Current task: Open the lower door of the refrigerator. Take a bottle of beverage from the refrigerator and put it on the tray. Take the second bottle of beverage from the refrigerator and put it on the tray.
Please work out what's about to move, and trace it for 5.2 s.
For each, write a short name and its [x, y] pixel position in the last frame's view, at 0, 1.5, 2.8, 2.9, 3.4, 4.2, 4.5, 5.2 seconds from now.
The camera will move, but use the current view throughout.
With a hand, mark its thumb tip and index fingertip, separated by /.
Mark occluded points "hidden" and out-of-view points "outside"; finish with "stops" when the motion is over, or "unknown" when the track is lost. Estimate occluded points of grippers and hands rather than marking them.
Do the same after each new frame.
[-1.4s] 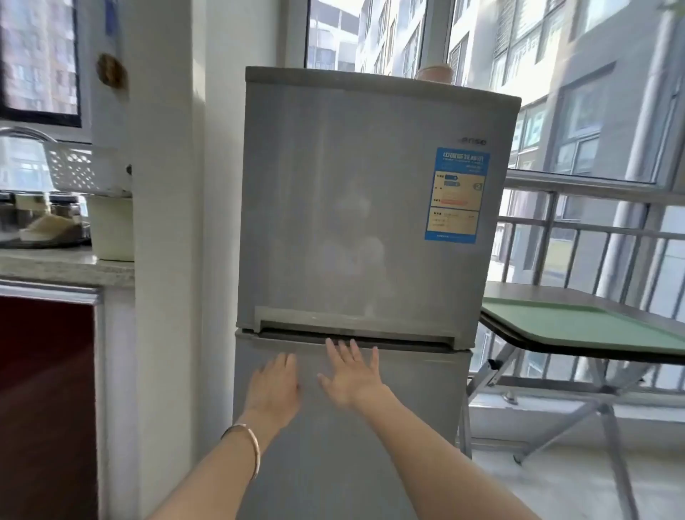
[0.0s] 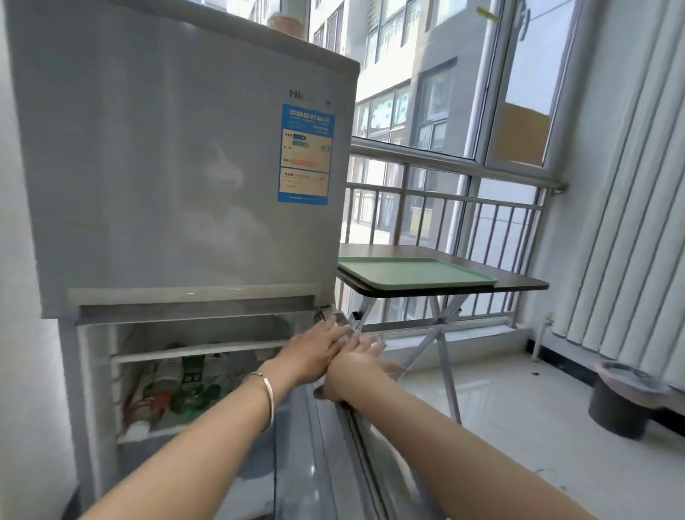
grey lower refrigerator door: [340, 456] [365, 384] stops
clear bottle with yellow cartoon label: hidden [261, 369] [267, 393] [264, 390] [325, 276] [365, 230] stops
left hand: [346, 340]/[350, 323] [252, 388]/[250, 367] [274, 388]/[274, 366] [273, 376]/[276, 358] [340, 254]/[331, 234] [372, 213]/[354, 211] [379, 223]/[358, 213] [249, 360]/[243, 367]
right hand: [318, 385]/[358, 329] [255, 380]/[260, 370] [274, 370]/[272, 342] [270, 366]/[283, 326] [310, 294]/[352, 241] [351, 224]/[365, 221] [368, 223]/[378, 218] [248, 380]/[250, 374]

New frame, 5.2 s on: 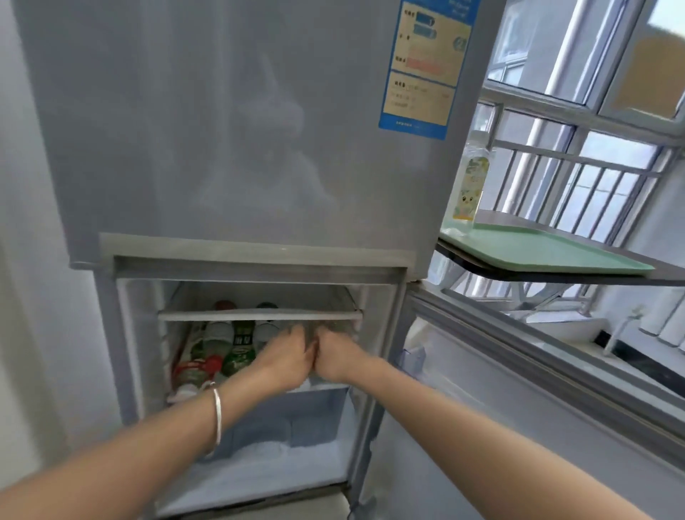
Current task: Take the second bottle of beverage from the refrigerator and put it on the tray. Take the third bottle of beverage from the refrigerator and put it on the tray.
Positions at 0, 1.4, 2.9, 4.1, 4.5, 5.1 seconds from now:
unlabelled clear bottle with green cap: [314, 345] hidden [511, 180] [501, 181] stops
water bottle with green cap and green-white label: [267, 327] [267, 327] [267, 327] [267, 327] [267, 327] [268, 343]
left hand: [317, 339]/[307, 344] [333, 361]/[322, 322] [530, 191]/[503, 190] [342, 344]/[336, 302] [279, 383]/[274, 345] [273, 372]/[262, 327]
right hand: [313, 361]/[314, 352] [332, 337]/[319, 312] [495, 207]/[502, 206] [336, 358]/[349, 313] [278, 395]/[276, 355] [289, 366]/[279, 344]

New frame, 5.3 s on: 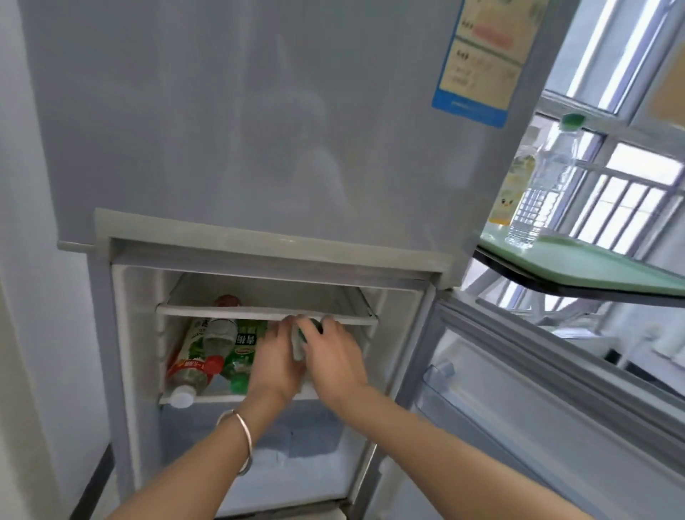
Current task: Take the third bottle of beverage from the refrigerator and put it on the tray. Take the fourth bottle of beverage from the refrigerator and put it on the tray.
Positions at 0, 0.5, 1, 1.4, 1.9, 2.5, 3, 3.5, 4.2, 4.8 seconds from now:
water bottle with green cap and green-white label: [303, 343] [412, 355] [638, 173] [631, 189] [585, 189] stops
water bottle with red cap and red-white label: [219, 336] [219, 336] [219, 336] [219, 336] [219, 336] [219, 336] [219, 336] [219, 336] [233, 337] [345, 373]
left hand: [304, 357]/[296, 318] [445, 317]/[405, 273] [620, 146]/[599, 142] [656, 200]/[632, 213] [617, 203]/[586, 217] [553, 268]/[544, 219] [294, 370]/[287, 317] [205, 376]/[204, 333] [237, 367]/[233, 327] [371, 354]/[349, 349]
right hand: [313, 353]/[300, 321] [391, 399]/[413, 303] [611, 210]/[631, 189] [615, 209]/[633, 194] [571, 213]/[587, 199] [544, 281]/[532, 245] [294, 375]/[295, 342] [209, 377]/[210, 367] [256, 357]/[241, 335] [366, 377]/[362, 322]

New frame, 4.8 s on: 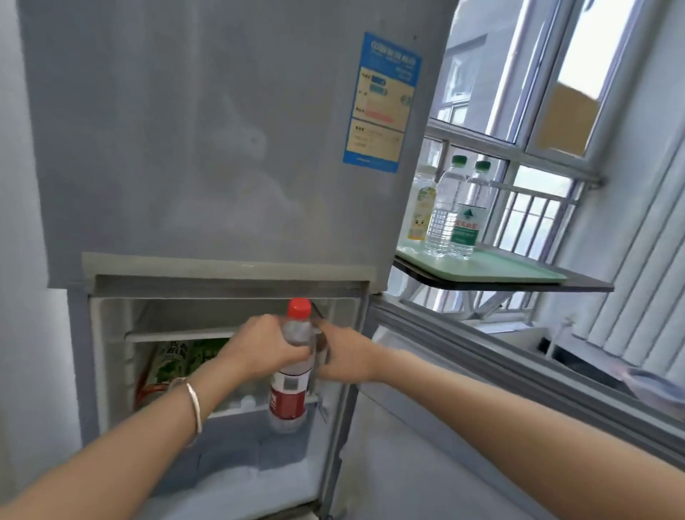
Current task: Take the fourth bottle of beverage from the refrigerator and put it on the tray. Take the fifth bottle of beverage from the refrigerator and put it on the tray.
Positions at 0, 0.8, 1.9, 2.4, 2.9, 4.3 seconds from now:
water bottle with red cap and red-white label: [292, 368] [512, 184] [495, 215] [477, 232] stops
large grape tea bottle with white cap: [163, 373] [163, 373] [163, 373] [163, 373] [163, 373] [167, 412]
left hand: [310, 349]/[295, 349] [507, 188]/[495, 177] [505, 228]/[496, 232] [417, 270]/[411, 233] [235, 379]/[231, 346] [174, 336]/[144, 364]
right hand: [308, 368]/[304, 327] [486, 227]/[497, 210] [483, 243]/[500, 221] [404, 290]/[410, 247] [224, 406]/[226, 373] [193, 444]/[194, 370]

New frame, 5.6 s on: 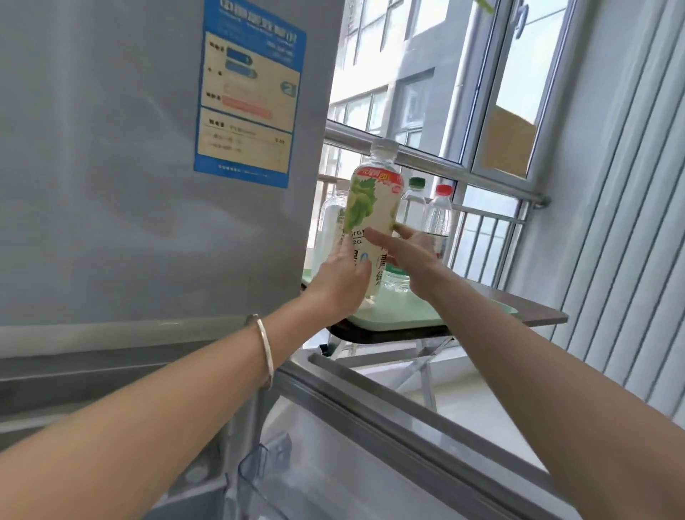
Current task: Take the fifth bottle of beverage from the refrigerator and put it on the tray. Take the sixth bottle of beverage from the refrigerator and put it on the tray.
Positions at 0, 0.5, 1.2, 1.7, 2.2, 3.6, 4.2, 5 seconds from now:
green plum tea bottle with green cap: outside outside outside outside outside [422, 228] [411, 245] [398, 242]
left hand: [369, 255]/[359, 229] [359, 287]/[351, 244] outside/[58, 497] outside outside/[2, 480] [471, 192]/[414, 139] [415, 260]/[395, 197] [323, 300]/[327, 268]
right hand: [362, 235]/[378, 225] [362, 247]/[373, 240] outside/[36, 515] outside/[30, 511] [70, 486]/[44, 476] [475, 186]/[424, 214] [436, 218]/[419, 244] [321, 300]/[324, 280]

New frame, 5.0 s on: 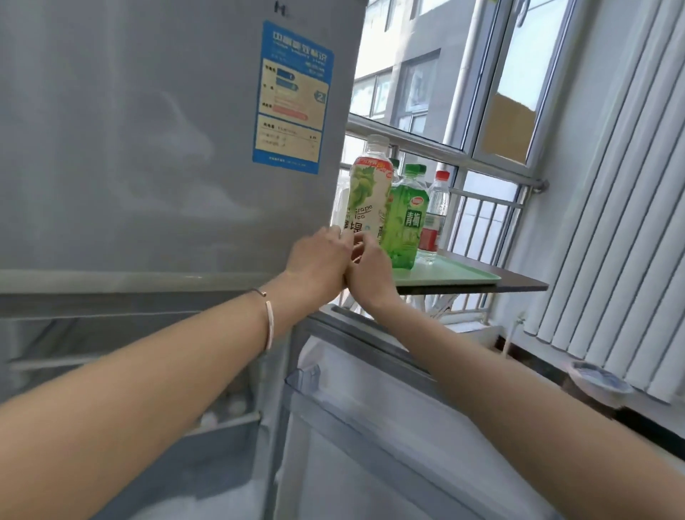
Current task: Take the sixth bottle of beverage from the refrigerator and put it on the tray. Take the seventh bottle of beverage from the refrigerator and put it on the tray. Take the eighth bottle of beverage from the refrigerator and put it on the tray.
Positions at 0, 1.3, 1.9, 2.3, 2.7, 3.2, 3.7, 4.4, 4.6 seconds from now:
clear bottle with white cap and red-white label: hidden [171, 397] [223, 395] [307, 311] [416, 213] [447, 216] [435, 219] stops
left hand: [345, 260]/[348, 237] [147, 436]/[136, 405] [248, 378]/[222, 372] [342, 272]/[294, 284] [428, 204]/[409, 195] [465, 236]/[457, 236] [429, 248]/[434, 233] [253, 343]/[253, 310] [204, 393]/[203, 362]
right hand: [344, 261]/[345, 247] [171, 442]/[160, 427] [234, 358]/[227, 326] [291, 344]/[293, 306] [397, 231]/[410, 222] [440, 235]/[444, 225] [433, 235]/[448, 223] [250, 341]/[249, 320] [196, 391]/[197, 376]

